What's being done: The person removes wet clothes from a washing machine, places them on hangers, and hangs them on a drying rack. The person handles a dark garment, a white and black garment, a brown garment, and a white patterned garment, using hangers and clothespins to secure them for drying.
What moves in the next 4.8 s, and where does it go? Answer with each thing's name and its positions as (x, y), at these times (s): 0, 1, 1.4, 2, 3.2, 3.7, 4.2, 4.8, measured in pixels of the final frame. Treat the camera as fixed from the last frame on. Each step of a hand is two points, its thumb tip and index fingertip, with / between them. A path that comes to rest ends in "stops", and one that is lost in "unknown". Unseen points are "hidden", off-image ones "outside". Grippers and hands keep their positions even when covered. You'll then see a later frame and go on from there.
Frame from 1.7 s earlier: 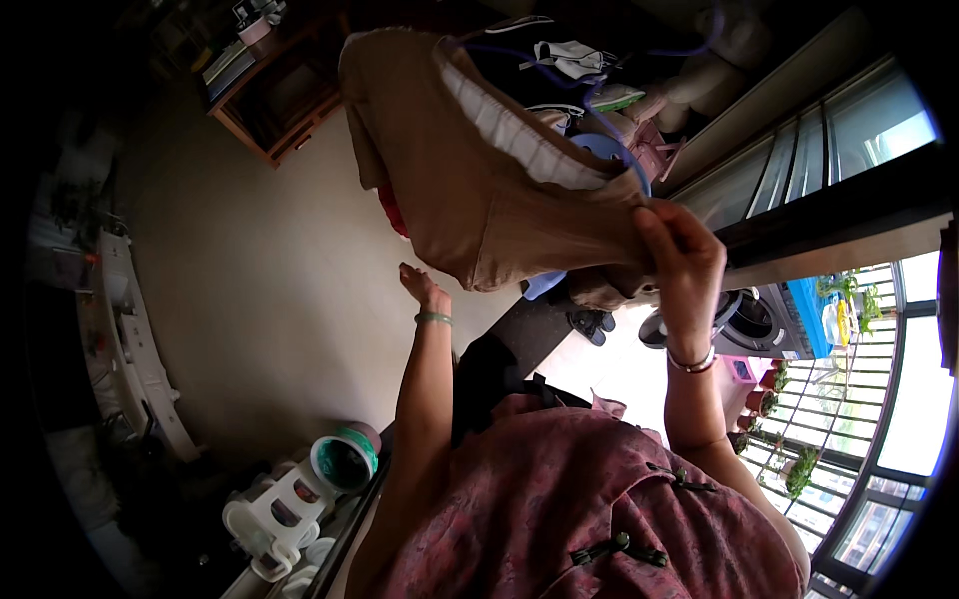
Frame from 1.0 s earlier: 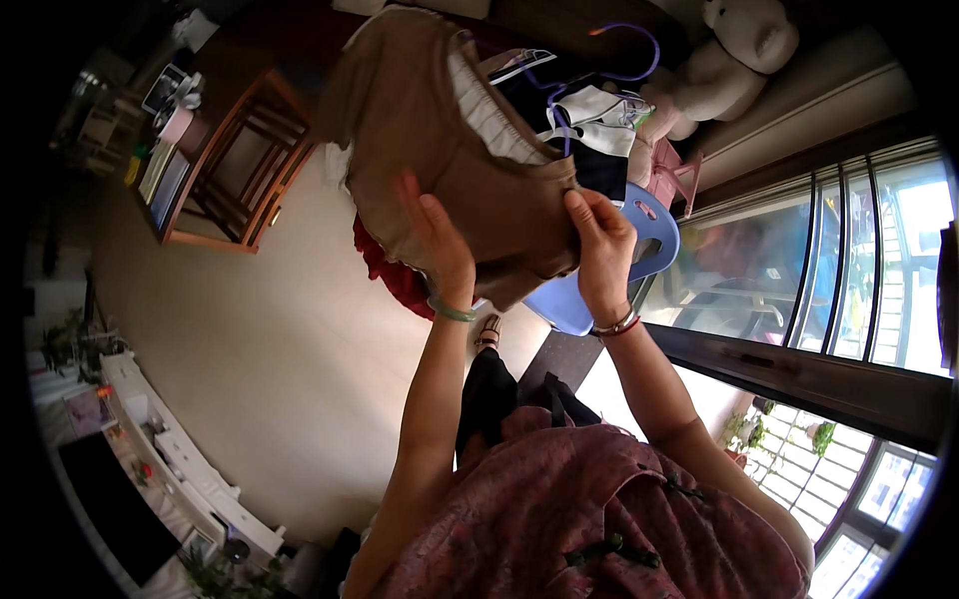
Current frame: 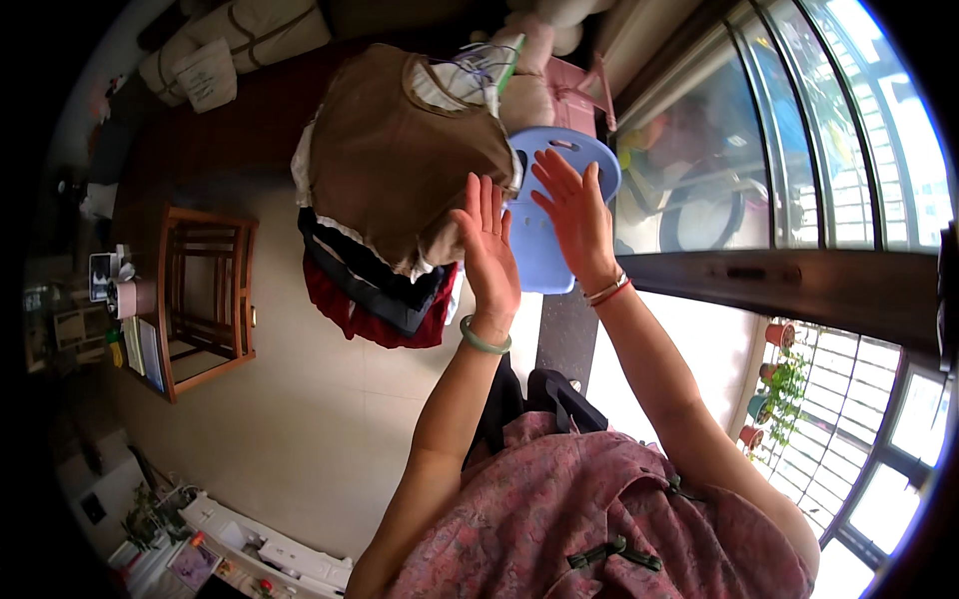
white pants with blue pattern: hidden hidden hidden hidden hidden (710, 136) (753, 197) (800, 244)
left hand: (458, 214)/(475, 177) (781, 354)/(788, 348) (819, 295)/(821, 294) (786, 252)/(784, 241) (717, 164)/(713, 158) (714, 160)/(710, 156) (752, 182)/(749, 175) (810, 264)/(796, 251)
right hand: (596, 166)/(549, 155) (795, 394)/(795, 373) (827, 336)/(825, 318) (810, 246)/(800, 238) (699, 125)/(692, 123) (728, 131)/(722, 126) (762, 192)/(748, 193) (807, 225)/(791, 219)

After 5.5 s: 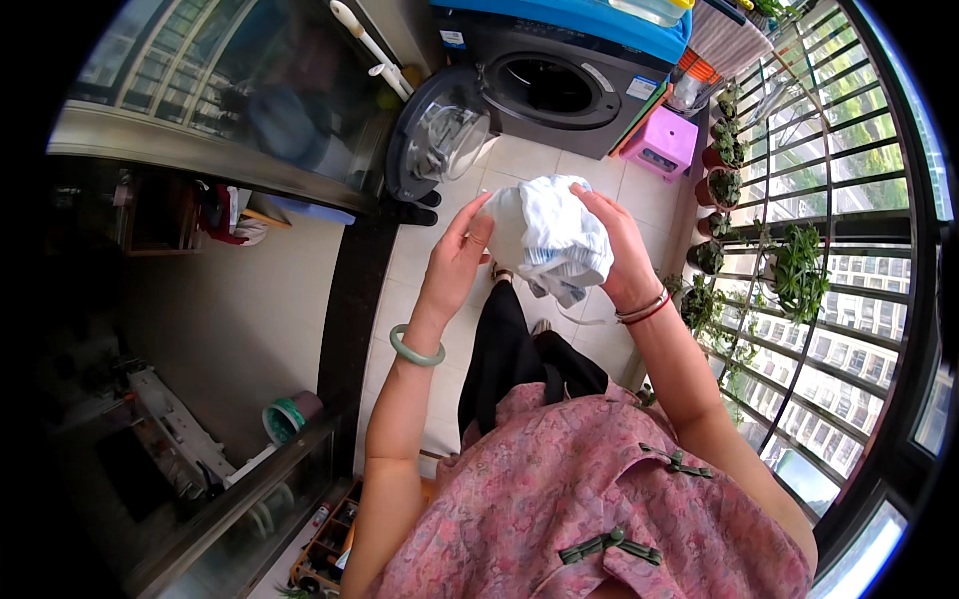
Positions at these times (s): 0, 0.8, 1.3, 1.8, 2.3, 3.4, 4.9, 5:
white pants with blue pattern: (550, 237) (567, 269) (520, 288) (499, 293) (488, 273) (513, 312) (534, 337) (536, 341)
left hand: (485, 215)/(488, 197) (498, 226)/(505, 203) (518, 220)/(534, 202) (297, 205)/(295, 165) (305, 221)/(339, 181) (349, 288)/(351, 262) (331, 223)/(329, 214) (329, 220)/(327, 211)
right hand: (578, 187)/(554, 188) (673, 210)/(617, 208) (606, 256)/(619, 240) (738, 212)/(738, 203) (703, 218)/(688, 183) (761, 238)/(738, 213) (701, 308)/(710, 282) (705, 311)/(713, 283)

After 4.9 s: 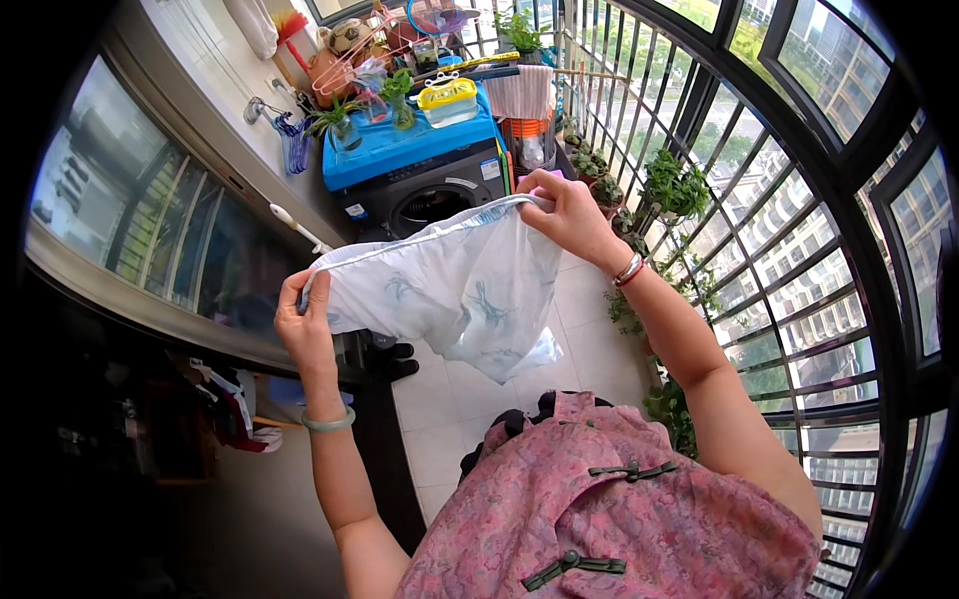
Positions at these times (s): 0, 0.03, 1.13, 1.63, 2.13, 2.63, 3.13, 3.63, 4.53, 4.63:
white pants with blue pattern: (450, 288) (452, 288) (437, 290) (462, 297) (460, 291) (474, 284) (457, 285) (454, 302) (460, 293) (457, 280)
left hand: (325, 273)/(323, 277) (324, 271)/(321, 276) (419, 250)/(408, 221) (419, 242)/(418, 228) (421, 230)/(423, 225) (396, 291)/(403, 275) (343, 313)/(357, 299) (367, 308)/(371, 310) (383, 278)/(381, 277) (386, 260)/(383, 259)
right hand: (523, 214)/(525, 204) (524, 213)/(525, 202) (444, 238)/(417, 195) (497, 187)/(480, 185) (474, 191)/(463, 183) (536, 132)/(531, 127) (532, 155)/(522, 170) (523, 214)/(522, 199) (511, 203)/(497, 202) (506, 189)/(493, 188)

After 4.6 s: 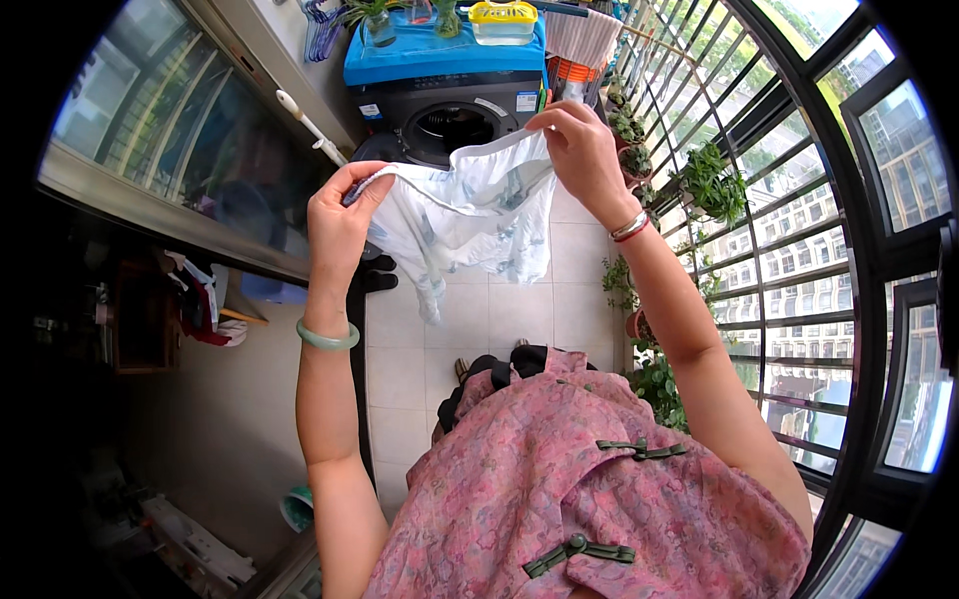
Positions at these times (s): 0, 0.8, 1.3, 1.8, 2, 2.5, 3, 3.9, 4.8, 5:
white pants with blue pattern: (468, 217) (462, 216) (443, 242) (464, 218) (467, 214) (465, 200) (450, 166) (490, 31) outside hidden
left hand: (392, 176)/(389, 173) (357, 214)/(362, 193) (350, 209)/(355, 195) (400, 211)/(380, 201) (397, 208)/(383, 195) (423, 151)/(407, 138) (388, 18)/(387, 4) unknown
right hand: (552, 131)/(537, 126) (597, 103)/(582, 97) (550, 169)/(541, 147) (549, 127)/(543, 117) (555, 117)/(536, 110) (566, 78)/(580, 71) (609, 27)/(622, 28) unknown

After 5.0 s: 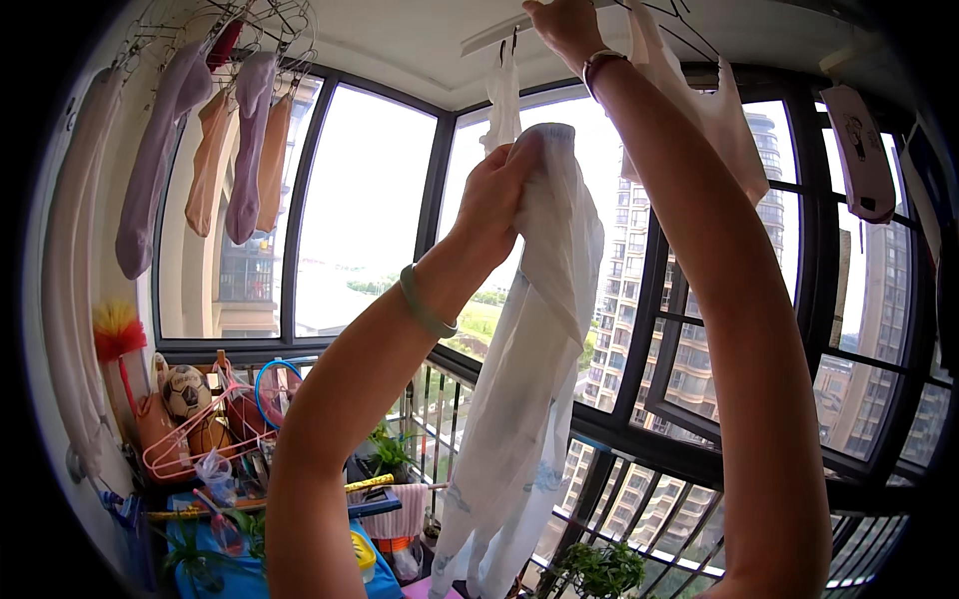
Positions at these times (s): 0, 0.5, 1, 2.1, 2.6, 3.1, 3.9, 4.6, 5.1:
white pants with blue pattern: (527, 359) (501, 334) (483, 354) outside hidden hidden hidden hidden hidden
wooden clip hanger: hidden (566, 15) (596, 51) (600, 470) outside hidden hidden hidden hidden
left hand: (534, 137)/(549, 150) (506, 165)/(534, 185) (500, 219)/(521, 230) (628, 538)/(575, 514) unknown
right hand: (524, 4)/outside (558, 19)/outside (598, 40)/(606, 44) (674, 522)/(656, 505) outside unknown

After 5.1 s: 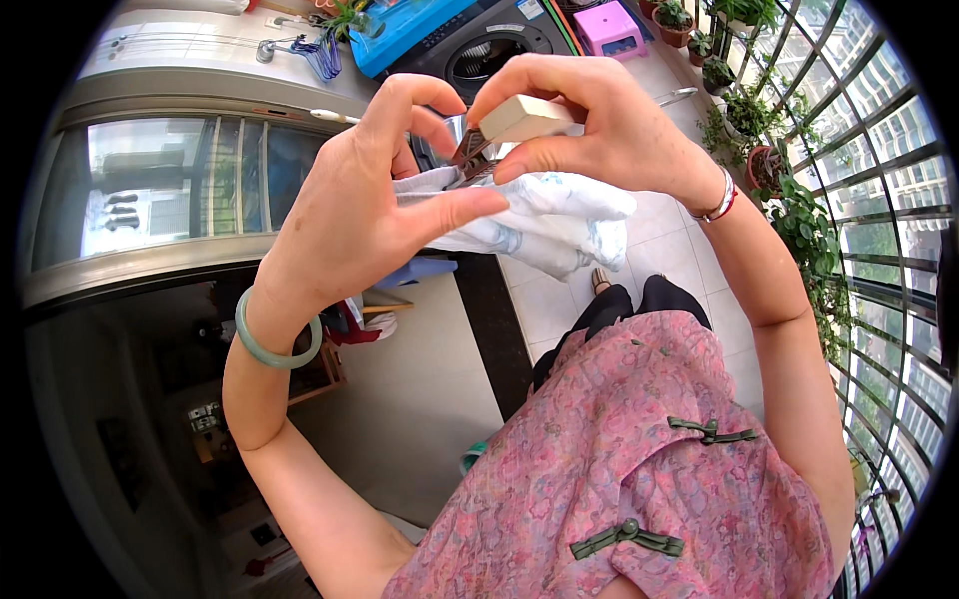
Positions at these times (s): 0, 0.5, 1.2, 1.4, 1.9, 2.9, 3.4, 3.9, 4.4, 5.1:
white pants with blue pattern: (539, 222) (455, 211) (475, 214) (483, 229) (474, 247) (442, 328) (497, 350) (488, 349) (483, 356) (484, 380)
wooden clip hanger: (524, 123) (507, 69) (454, 55) (450, 82) (408, 127) (419, 239) (478, 267) (517, 269) (508, 272) (511, 311)
left hand: (475, 191)/(445, 167) (447, 121)/(417, 141) (367, 147)/(371, 141) (357, 179)/(357, 164) (337, 228)/(341, 211) (354, 324)/(368, 290) (600, 263)/(604, 216) (593, 252)/(586, 226) (572, 248)/(558, 234) (563, 281)/(542, 236)
right hand: (497, 173)/(490, 115) (484, 218)/(469, 172) (582, 225)/(587, 200) (627, 159)/(640, 162) (658, 187)/(634, 174) (581, 261)/(571, 205) (564, 231)/(558, 199) (589, 176)/(578, 164) (578, 185)/(573, 182) (566, 210)/(568, 204)

